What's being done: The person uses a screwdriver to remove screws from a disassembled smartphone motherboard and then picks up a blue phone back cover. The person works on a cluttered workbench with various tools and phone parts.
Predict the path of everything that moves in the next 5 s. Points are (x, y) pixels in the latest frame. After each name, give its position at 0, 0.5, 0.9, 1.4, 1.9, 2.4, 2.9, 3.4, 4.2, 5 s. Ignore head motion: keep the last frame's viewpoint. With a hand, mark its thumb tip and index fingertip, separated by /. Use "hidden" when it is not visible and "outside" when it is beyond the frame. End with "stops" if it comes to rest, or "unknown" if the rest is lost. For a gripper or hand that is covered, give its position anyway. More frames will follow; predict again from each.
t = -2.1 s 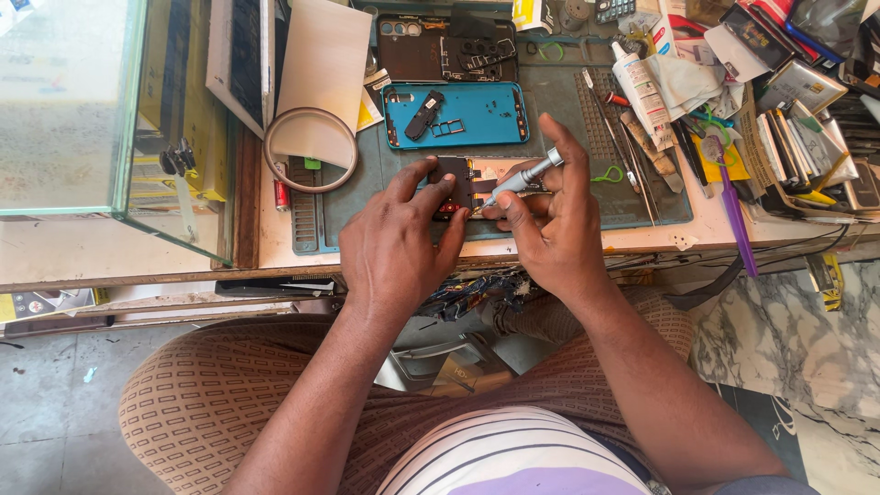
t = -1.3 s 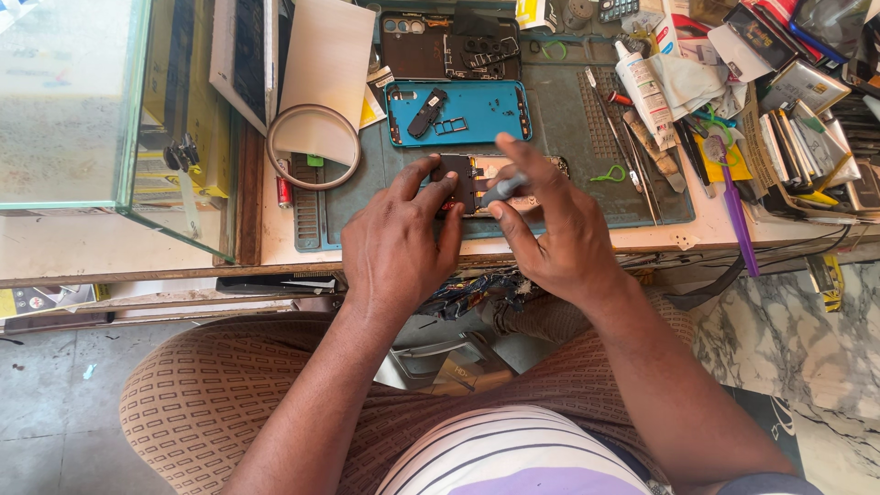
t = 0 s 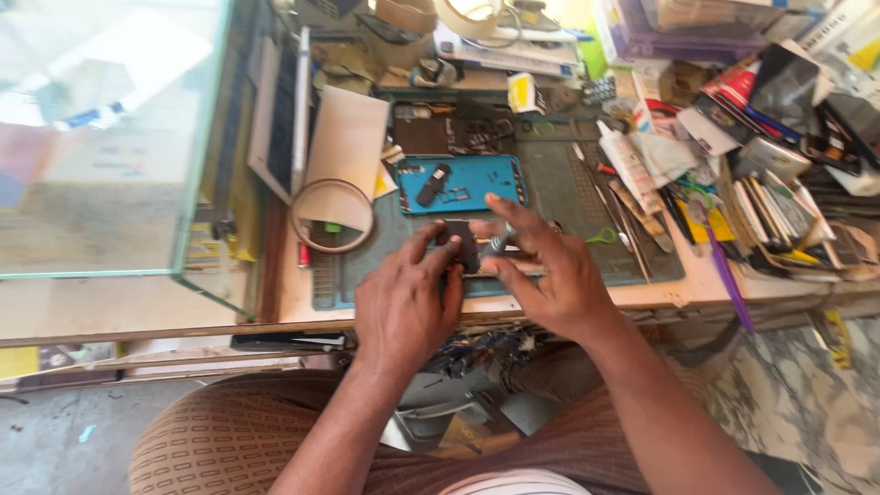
silver precision screwdriver: (502, 241) (585, 150) (528, 133) (522, 134) (510, 189) stops
right hand: (492, 265)/(495, 198) (571, 161)/(609, 100) (517, 148)/(532, 89) (509, 149)/(524, 91) (497, 207)/(515, 142) (486, 206)/(499, 141) (485, 200)/(501, 135) (490, 205)/(509, 135) (500, 201)/(514, 139) (502, 201)/(511, 140)

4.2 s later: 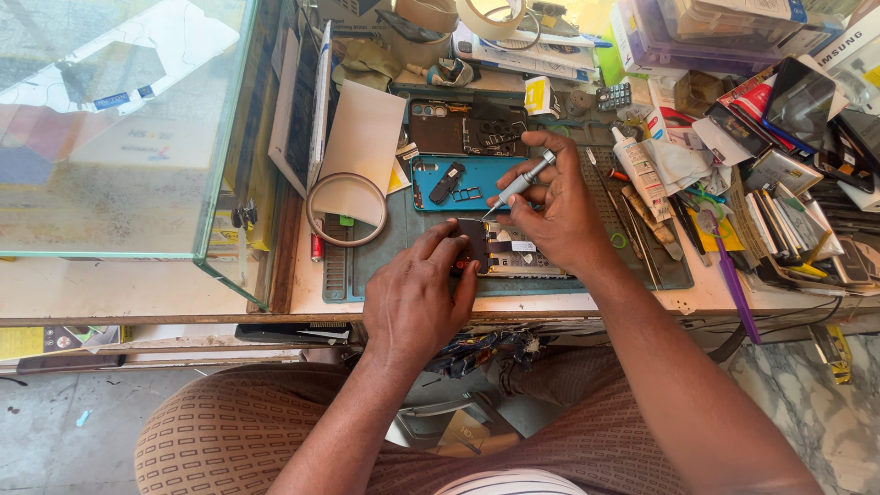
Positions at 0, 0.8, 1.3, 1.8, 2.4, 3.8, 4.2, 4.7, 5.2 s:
silver precision screwdriver: (520, 184) (520, 185) (520, 184) (521, 186) (512, 213) stops
right hand: (511, 201)/(528, 139) (513, 201)/(525, 140) (513, 201)/(527, 140) (514, 204)/(528, 141) (505, 230)/(521, 164) (502, 234)/(517, 167) stops

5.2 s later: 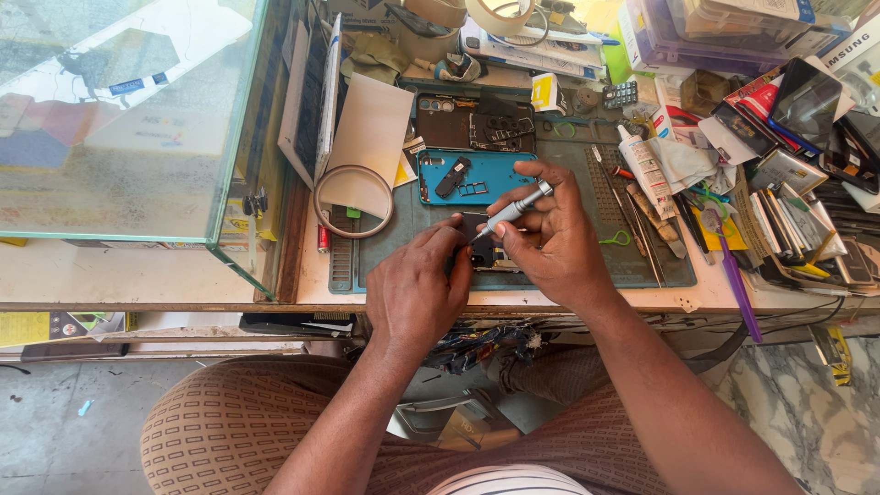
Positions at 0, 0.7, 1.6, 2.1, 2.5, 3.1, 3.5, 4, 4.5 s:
silver precision screwdriver: (512, 210) (523, 187) (508, 185) (510, 182) (517, 189) (566, 132) (546, 142) (552, 146) (548, 173)
left hand: (461, 253)/(456, 244) (475, 254)/(469, 233) (473, 255)/(468, 232) (471, 258)/(466, 234) (473, 257)/(470, 233) (472, 258)/(469, 235) (471, 257)/(468, 234) (472, 257)/(467, 234) (471, 256)/(462, 222)
right hand: (503, 228)/(519, 164) (510, 204)/(527, 142) (488, 205)/(497, 140) (488, 201)/(498, 140) (494, 204)/(505, 149) (544, 139)/(570, 85) (529, 152)/(542, 102) (533, 155)/(548, 105) (533, 175)/(566, 112)

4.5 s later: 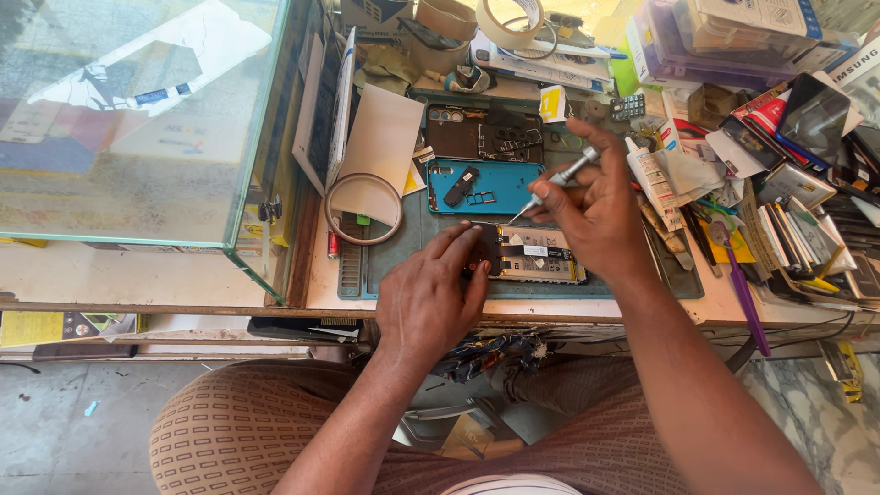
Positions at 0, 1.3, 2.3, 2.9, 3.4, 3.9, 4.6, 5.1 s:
silver precision screwdriver: (555, 183) (532, 212) (527, 217) (516, 225) (520, 228) (519, 234) (577, 163) (566, 150)
right hand: (541, 185)/(574, 123) (513, 222)/(531, 165) (509, 233)/(521, 175) (504, 242)/(508, 185) (507, 245)/(510, 184) (501, 246)/(511, 180) (555, 176)/(580, 116) (547, 161)/(570, 106)

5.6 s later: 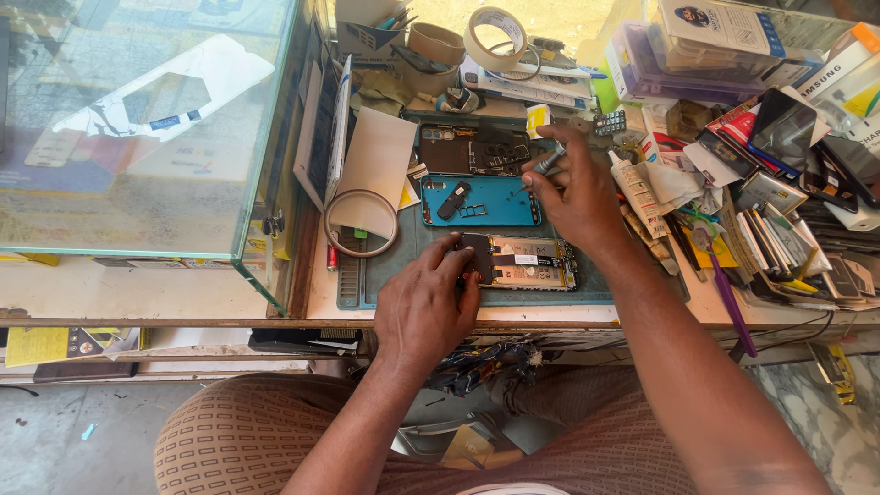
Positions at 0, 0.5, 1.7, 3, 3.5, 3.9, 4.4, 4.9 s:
silver precision screwdriver: (545, 164) (532, 185) (517, 220) (513, 223) (513, 227) (522, 209) (489, 197) (483, 199)
left hand: (469, 275)/(465, 255) (468, 265)/(462, 239) (462, 259)/(458, 254) (457, 263)/(457, 257) (459, 265)/(456, 259) (458, 263)/(455, 259) (462, 289)/(453, 284) (461, 289)/(458, 270)
right hand: (528, 176)/(542, 130) (520, 194)/(539, 144) (505, 229)/(525, 178) (500, 235)/(520, 181) (497, 237)/(518, 187) (506, 216)/(530, 164) (474, 212)/(480, 158) (469, 214)/(475, 162)

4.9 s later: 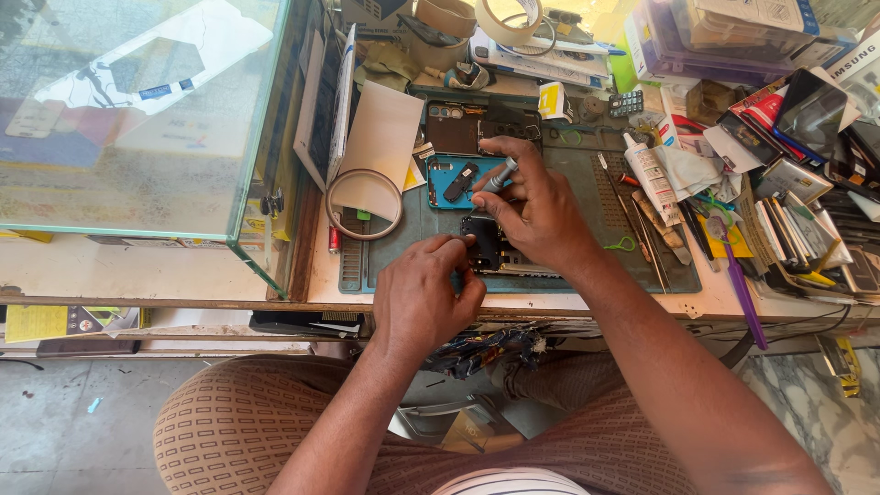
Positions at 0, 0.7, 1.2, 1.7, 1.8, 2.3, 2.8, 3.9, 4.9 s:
silver precision screwdriver: (495, 183) (478, 188) (478, 188) (485, 190) (484, 187) (490, 187) (497, 184) (541, 234) (530, 236)
left hand: (469, 277)/(467, 257) (468, 278)/(460, 268) (469, 271)/(459, 267) (474, 273)/(462, 271) (470, 273)/(465, 266) (474, 275)/(463, 270) (475, 272)/(465, 269) (464, 236)/(462, 274) (461, 235)/(460, 276)
right hand: (479, 199)/(487, 144) (468, 204)/(453, 141) (473, 204)/(461, 155) (467, 204)/(464, 148) (468, 207)/(478, 147) (471, 202)/(478, 138) (481, 199)/(490, 140) (523, 246)/(566, 182) (511, 247)/(550, 186)

